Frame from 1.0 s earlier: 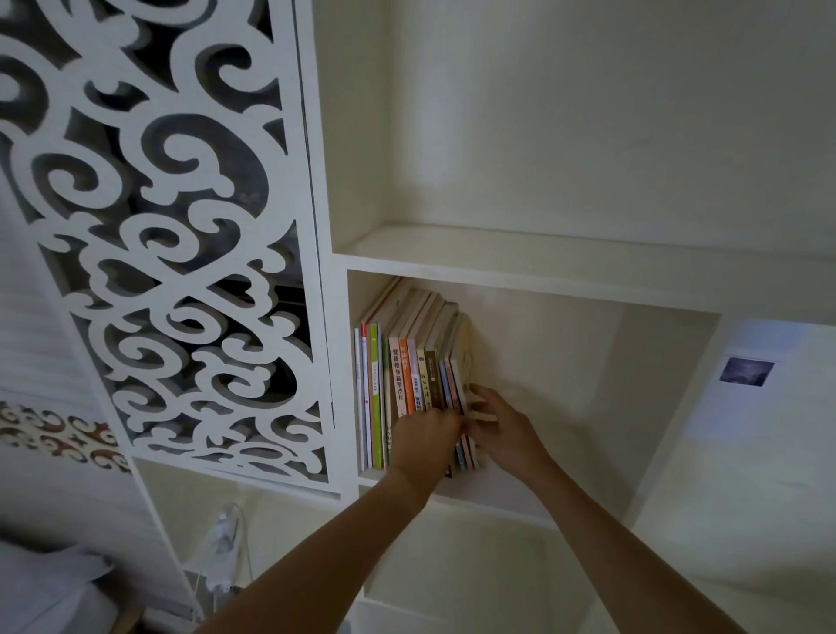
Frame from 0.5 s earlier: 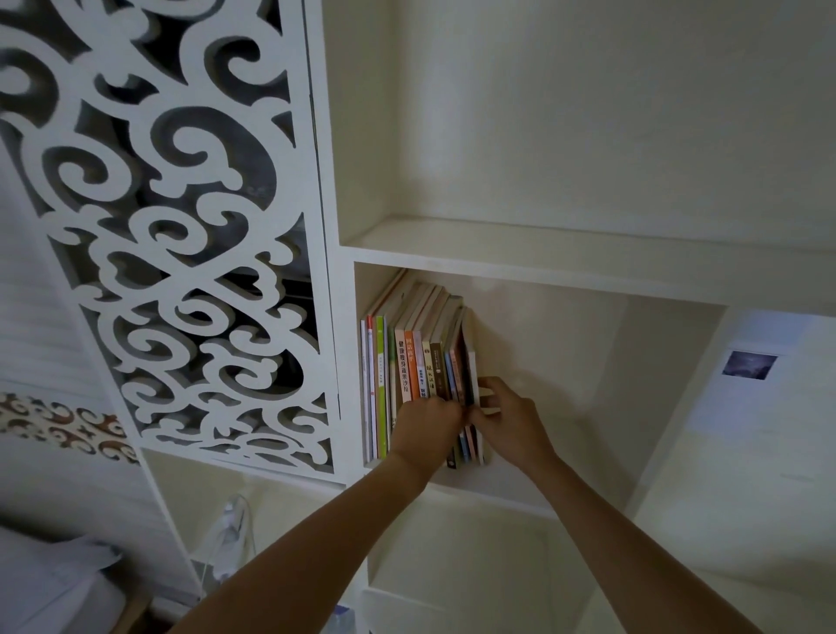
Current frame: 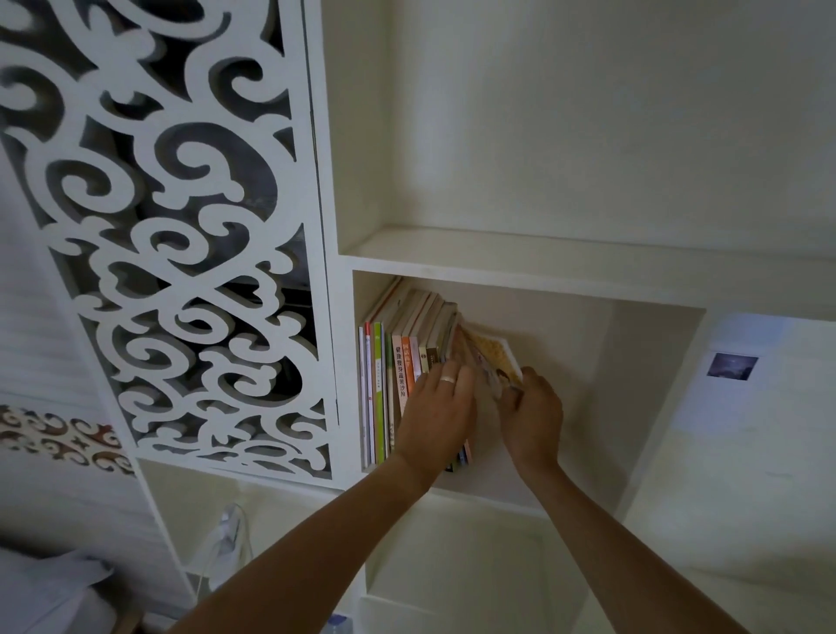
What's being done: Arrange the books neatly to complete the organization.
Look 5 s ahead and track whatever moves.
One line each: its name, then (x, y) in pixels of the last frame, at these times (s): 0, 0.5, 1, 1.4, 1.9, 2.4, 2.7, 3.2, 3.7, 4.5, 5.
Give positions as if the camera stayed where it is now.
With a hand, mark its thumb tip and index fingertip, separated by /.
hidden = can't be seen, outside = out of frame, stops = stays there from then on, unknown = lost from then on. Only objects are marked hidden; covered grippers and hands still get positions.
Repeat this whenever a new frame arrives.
yellow paperback book: (496, 382) (519, 412) (466, 384) (463, 387) (459, 379) (458, 384) stops
left hand: (466, 393)/(466, 382) (492, 423)/(477, 422) (469, 424)/(469, 418) (440, 412)/(441, 401) (433, 421)/(436, 405) (444, 406)/(420, 349) (453, 421)/(420, 335) (435, 389)/(409, 332) (447, 392)/(397, 332) (410, 395)/(401, 340) (433, 413)/(403, 341)
right hand: (519, 390)/(512, 387) (556, 391)/(551, 391) (471, 437)/(467, 394) (445, 438)/(460, 393) (430, 455)/(455, 386) (431, 463)/(456, 381) (434, 457)/(458, 381) (430, 459)/(456, 379) (425, 463)/(455, 379) (425, 458)/(457, 379) (420, 406)/(455, 357)

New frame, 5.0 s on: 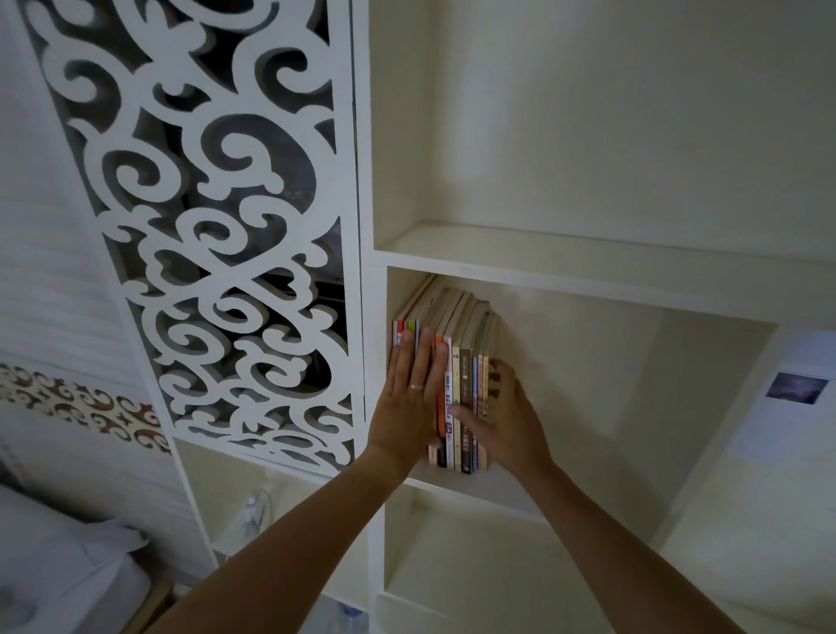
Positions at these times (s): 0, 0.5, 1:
left hand: (461, 416)/(434, 341) (448, 381)/(426, 328) (444, 403)/(430, 340)
right hand: (448, 409)/(486, 360) (446, 384)/(466, 324) (447, 453)/(492, 360)

